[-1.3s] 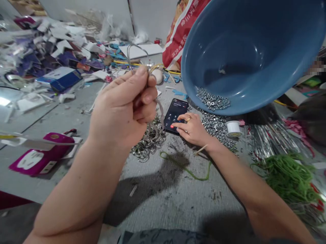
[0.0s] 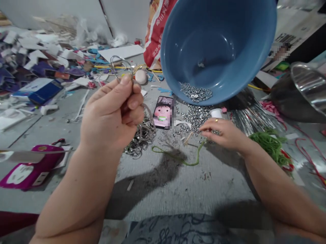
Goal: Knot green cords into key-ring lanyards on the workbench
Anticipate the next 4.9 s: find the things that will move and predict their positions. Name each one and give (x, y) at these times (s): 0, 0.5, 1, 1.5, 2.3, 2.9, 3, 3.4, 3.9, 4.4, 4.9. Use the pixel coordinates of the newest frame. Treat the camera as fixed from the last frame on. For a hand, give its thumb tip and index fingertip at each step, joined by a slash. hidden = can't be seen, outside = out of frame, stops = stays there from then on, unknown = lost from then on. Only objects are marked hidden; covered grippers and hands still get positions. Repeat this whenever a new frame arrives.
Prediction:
green cord: (181, 161) (183, 159) (204, 142) (202, 143) (209, 138) (231, 118) (230, 124) (209, 136) (211, 144) (209, 145) (211, 147)
grey cord: (136, 83) (173, 119) (187, 139) (188, 143) (187, 147) (199, 143) (200, 146) (195, 143) (206, 152) (201, 155) (201, 155)
left hand: (126, 80)/(135, 89) (178, 109)/(180, 120) (197, 110)/(193, 120) (204, 119)/(196, 127) (205, 122)/(198, 129) (201, 135)/(195, 142) (201, 142)/(198, 146) (205, 135)/(200, 139) (201, 138)/(194, 149) (189, 158)/(182, 155) (187, 158)/(185, 161)
right hand: (201, 132)/(196, 132) (197, 161)/(198, 165) (208, 136)/(212, 139) (207, 133)/(210, 129) (222, 135)/(222, 141) (244, 112)/(240, 119) (237, 115)/(233, 119) (206, 137)/(207, 139) (213, 139)/(216, 145) (210, 135)/(214, 140) (203, 131)/(202, 132)

